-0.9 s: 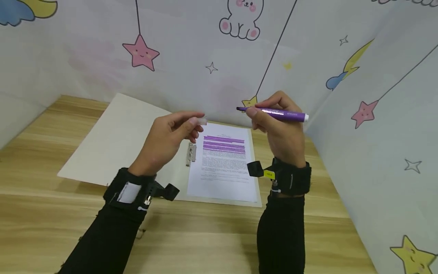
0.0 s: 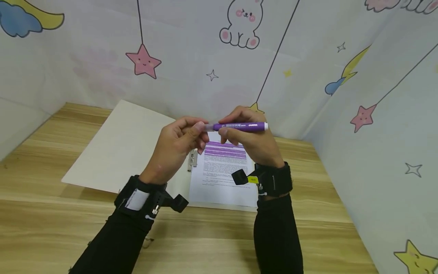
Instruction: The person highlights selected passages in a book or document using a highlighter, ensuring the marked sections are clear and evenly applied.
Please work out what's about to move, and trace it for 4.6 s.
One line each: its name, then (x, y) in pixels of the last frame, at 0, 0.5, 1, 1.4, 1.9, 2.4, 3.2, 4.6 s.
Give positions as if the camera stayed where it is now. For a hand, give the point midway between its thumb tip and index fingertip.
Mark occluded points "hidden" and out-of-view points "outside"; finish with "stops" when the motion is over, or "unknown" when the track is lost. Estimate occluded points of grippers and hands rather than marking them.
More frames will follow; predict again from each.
purple highlighter: (240, 127) (236, 126) (227, 122) (228, 131) (271, 158) (276, 163) hidden hidden
clear highlighter cap: (209, 127) (208, 128) (200, 121) (211, 125) (266, 151) (273, 154) hidden hidden
cream folder with metal clip: (145, 155) (145, 155) (145, 155) (145, 155) (145, 155) (168, 161) (176, 159) hidden
left hand: (201, 125) (200, 126) (195, 121) (190, 120) (114, 129) (103, 135) (111, 119) unknown
right hand: (219, 129) (214, 128) (225, 127) (233, 135) (271, 159) (274, 165) (252, 161) unknown

